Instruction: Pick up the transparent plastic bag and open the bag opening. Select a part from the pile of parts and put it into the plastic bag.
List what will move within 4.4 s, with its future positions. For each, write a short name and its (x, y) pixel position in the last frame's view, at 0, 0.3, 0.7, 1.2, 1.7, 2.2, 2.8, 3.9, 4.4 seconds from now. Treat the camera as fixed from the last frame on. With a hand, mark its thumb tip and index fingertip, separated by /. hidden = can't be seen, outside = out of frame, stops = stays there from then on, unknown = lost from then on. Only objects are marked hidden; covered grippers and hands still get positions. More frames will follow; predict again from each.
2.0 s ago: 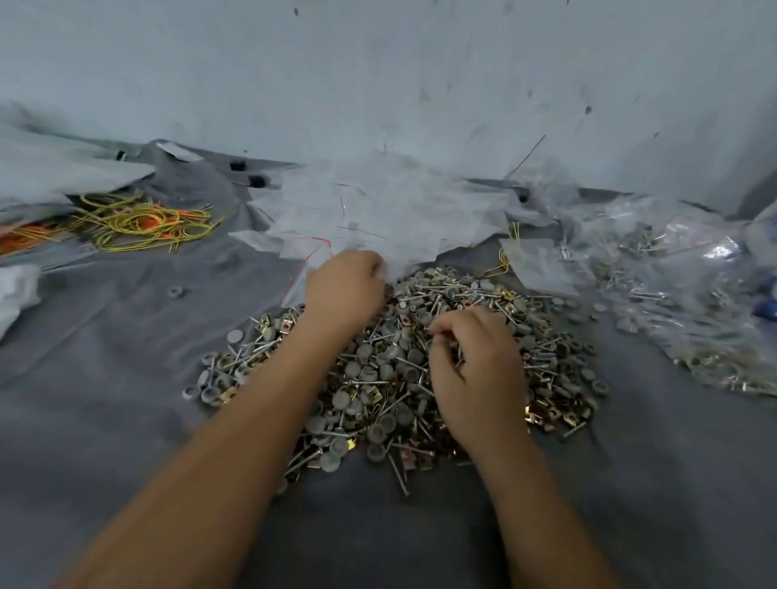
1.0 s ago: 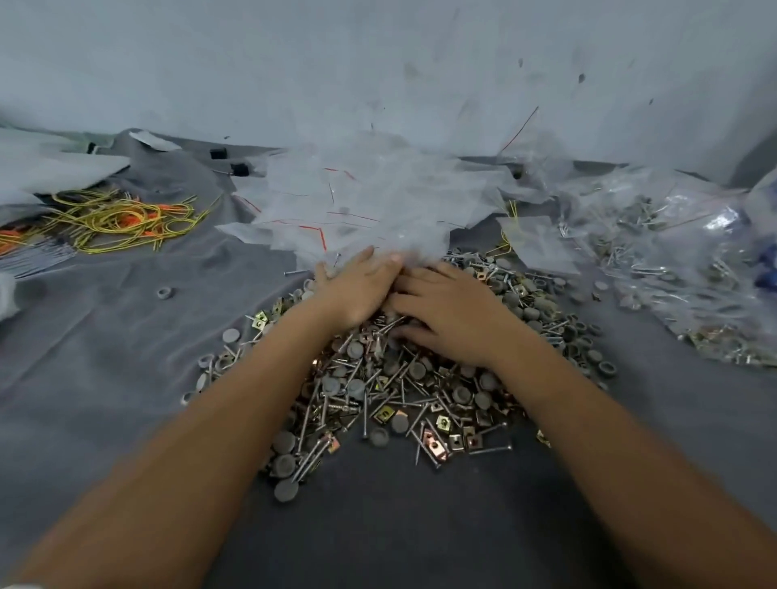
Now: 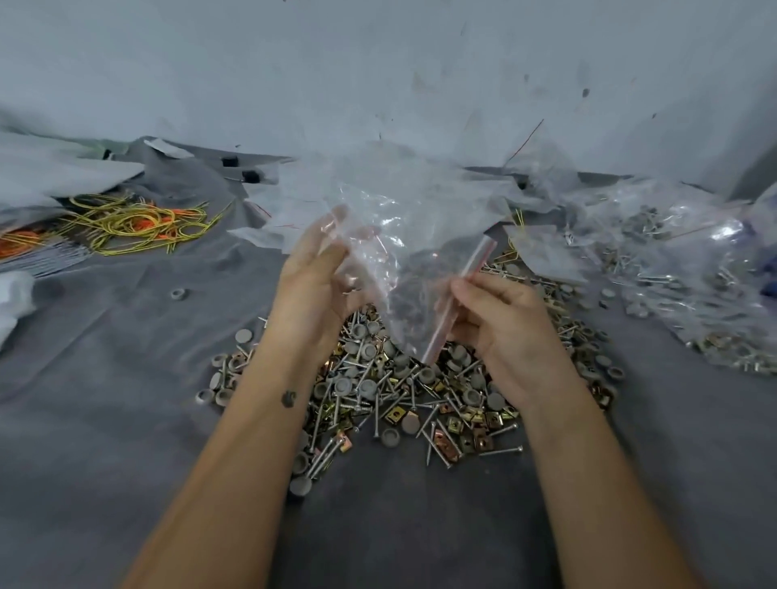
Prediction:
clear zip bag with red strip: (407, 277) (401, 301) (400, 306) (407, 296) (412, 280) (424, 276) (352, 287) (389, 298) (350, 260)
left hand: (348, 234)/(355, 212) (302, 211)/(347, 237) (340, 243)/(336, 258) (304, 257)/(279, 221) (449, 325)/(438, 311) (388, 273)/(394, 247) (379, 296)/(389, 284) (374, 268)/(392, 264) (320, 251)/(331, 237)
right hand: (452, 285)/(435, 287) (460, 289)/(452, 284) (472, 277)/(463, 291) (461, 304)/(453, 291) (431, 301)/(443, 282) (465, 288)/(469, 285) (459, 331)/(444, 311) (411, 307)/(408, 304) (463, 282)/(449, 257)

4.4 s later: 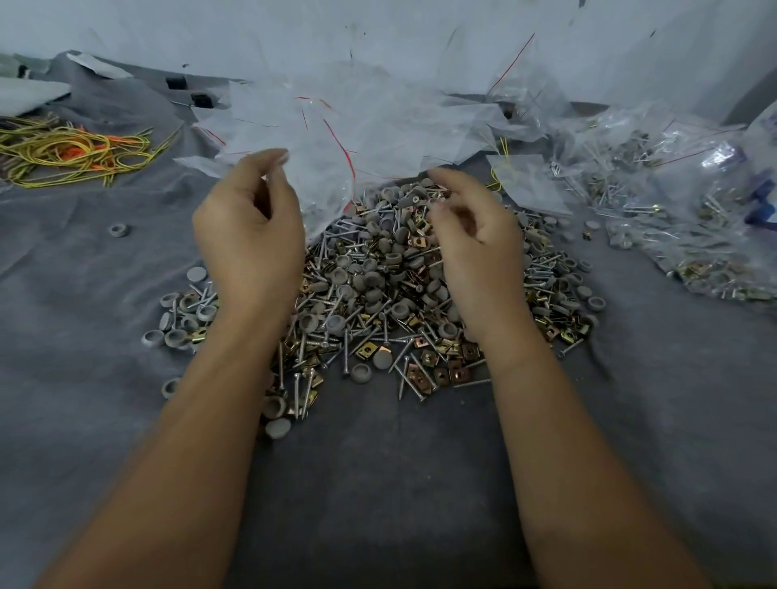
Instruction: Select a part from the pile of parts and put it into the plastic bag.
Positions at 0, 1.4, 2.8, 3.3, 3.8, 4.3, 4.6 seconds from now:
clear zip bag with red strip: (311, 180) (343, 222) (315, 198) (331, 210) (335, 218) (339, 226) (348, 229)
left hand: (271, 164)/(286, 150) (332, 202)/(346, 202) (293, 182)/(307, 165) (313, 192)/(330, 181) (317, 198)/(337, 190) (325, 205)/(340, 201) (337, 210)/(347, 203)
right hand: (440, 202)/(424, 173) (420, 229)/(423, 227) (442, 242)/(412, 239) (363, 271)/(356, 250) (388, 265)/(393, 250) (388, 258)/(390, 242) (405, 229)/(404, 233)

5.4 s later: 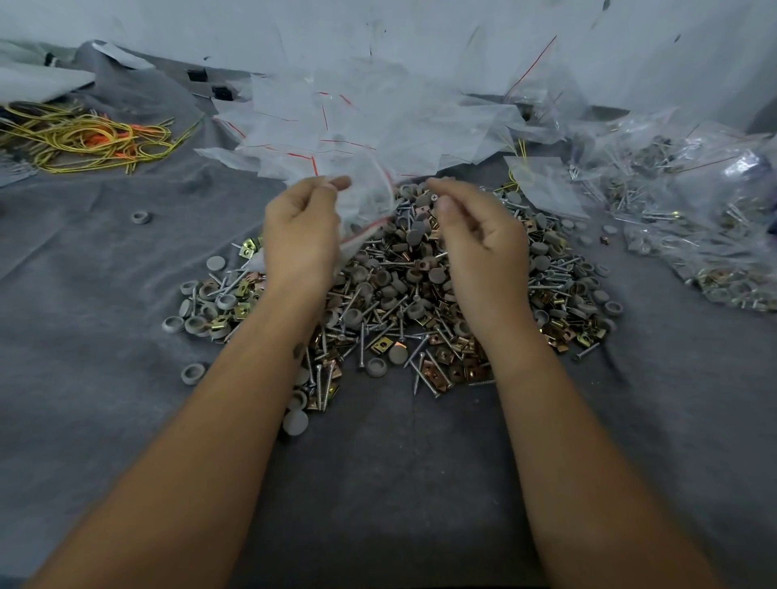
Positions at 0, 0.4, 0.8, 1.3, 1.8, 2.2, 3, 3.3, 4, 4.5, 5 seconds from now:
clear zip bag with red strip: (354, 204) (351, 205) (361, 209) (388, 233) (379, 213) (314, 171) (358, 205) (359, 206) (388, 243) (295, 173) (339, 213)
grey plastic cap: hidden hidden hidden hidden hidden hidden (388, 279) (405, 258) hidden hidden hidden
left hand: (323, 192)/(351, 181) (319, 189)/(346, 181) (330, 196)/(355, 184) (383, 204)/(410, 201) (350, 188)/(379, 183) (274, 173)/(296, 162) (334, 188)/(358, 175) (332, 188)/(357, 177) (387, 213)/(409, 210) (264, 175)/(281, 159) (319, 197)/(338, 184)
right hand: (440, 198)/(427, 179) (414, 251)/(414, 222) (411, 242)/(410, 233) (407, 221)/(407, 212) (423, 207)/(414, 180) (429, 237)/(407, 234) (385, 285)/(386, 274) (401, 264)/(401, 258) (394, 232)/(394, 217) (426, 220)/(410, 204) (375, 307)/(337, 288)

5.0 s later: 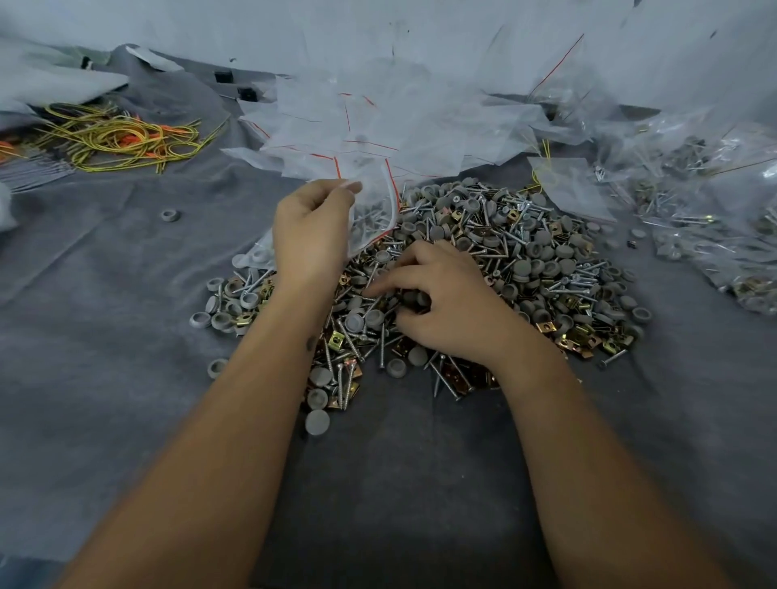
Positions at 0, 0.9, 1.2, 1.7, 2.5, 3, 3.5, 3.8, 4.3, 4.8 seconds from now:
clear zip bag with red strip: (362, 213) (371, 219) (388, 228) (406, 254) (386, 203) (390, 206) (410, 227) (414, 241) (416, 216) (385, 200)
long silver screw: hidden (386, 266) (411, 230) hidden hidden hidden hidden hidden hidden hidden
long silver screw: hidden hidden hidden hidden hidden (459, 243) (443, 221) hidden hidden hidden
left hand: (342, 197)/(362, 184) (352, 199)/(374, 190) (378, 208)/(398, 206) (422, 218)/(446, 216) (360, 181)/(386, 174) (365, 183)/(393, 176) (399, 201)/(419, 192) (410, 207)/(430, 200) (397, 197)/(420, 193) (352, 179)/(373, 169)
right hand: (396, 307)/(359, 288) (400, 265)/(387, 258) (430, 235)/(417, 219) (424, 235)/(421, 221) (481, 248)/(468, 231) (470, 240)/(463, 229) (461, 218)/(450, 208) (436, 232)/(423, 222) (416, 236)/(403, 234) (516, 208)/(505, 192)

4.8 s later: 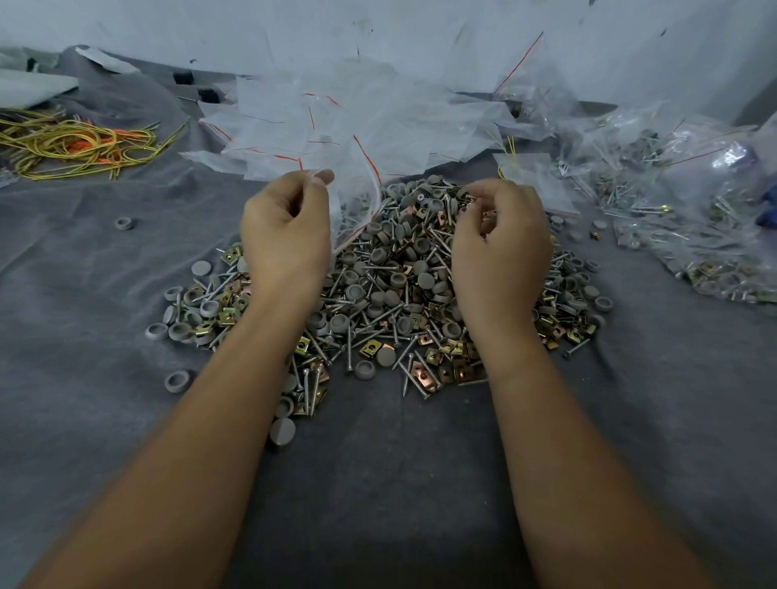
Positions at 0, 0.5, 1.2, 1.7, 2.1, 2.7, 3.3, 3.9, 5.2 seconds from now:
clear zip bag with red strip: (346, 200) (360, 208) (366, 220) (374, 230) (383, 234) (389, 205) (397, 223) (324, 198) (347, 210)
long silver screw: hidden hidden (434, 217) (402, 221) hidden hidden hidden hidden hidden
left hand: (310, 180)/(332, 169) (327, 189)/(353, 183) (335, 192)/(359, 188) (362, 202)/(382, 199) (386, 216)/(408, 212) (384, 210)/(410, 205) (384, 206)/(407, 197) (282, 181)/(311, 173) (318, 188)/(346, 189)
right hand: (476, 204)/(465, 189) (434, 239)/(439, 215) (433, 217)/(429, 214) (400, 225)/(394, 203) (392, 248)/(388, 242) (390, 229)/(380, 215) (391, 244)/(390, 250) (483, 219)/(477, 175) (442, 222)/(435, 209)

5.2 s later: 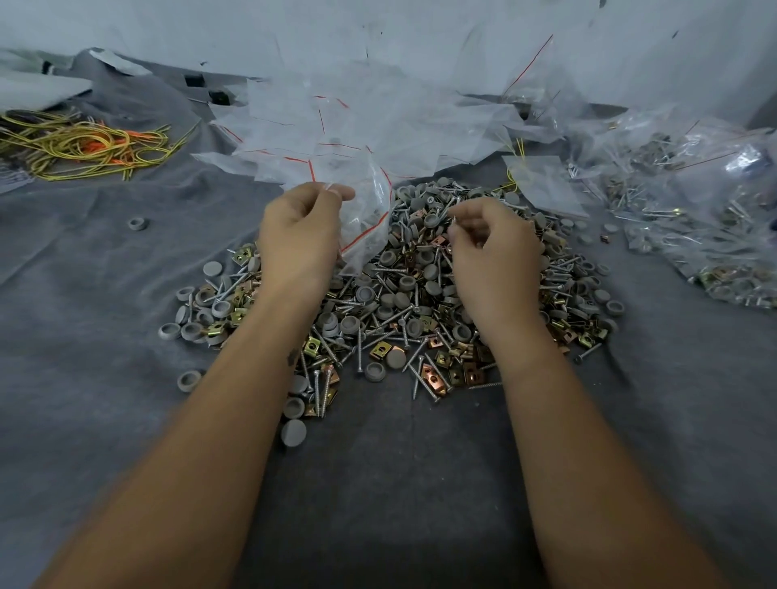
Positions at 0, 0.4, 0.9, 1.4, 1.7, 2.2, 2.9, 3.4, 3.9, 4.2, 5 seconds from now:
clear zip bag with red strip: (358, 213) (386, 223) (396, 242) (338, 198) (322, 169) (382, 221) (364, 207) (378, 198) (387, 205) (371, 197) (375, 220)
long silver screw: hidden (418, 212) (392, 251) hidden hidden hidden hidden hidden hidden hidden hidden
left hand: (330, 190)/(358, 191) (364, 203)/(385, 203) (392, 204)/(411, 204) (300, 179)/(322, 173) (273, 156)/(293, 147) (364, 223)/(381, 219) (343, 224)/(362, 188) (367, 206)/(364, 178) (367, 205)/(387, 178) (399, 221)/(424, 196) (347, 185)/(366, 190)
right hand: (453, 225)/(446, 212) (432, 201)/(436, 186) (400, 224)/(397, 210) (444, 230)/(422, 221) (401, 262)/(387, 251) (404, 281)/(407, 263) (414, 276)/(412, 261) (412, 271)/(413, 262) (435, 219)/(431, 217) (413, 241)/(419, 242) (418, 248)/(395, 219)

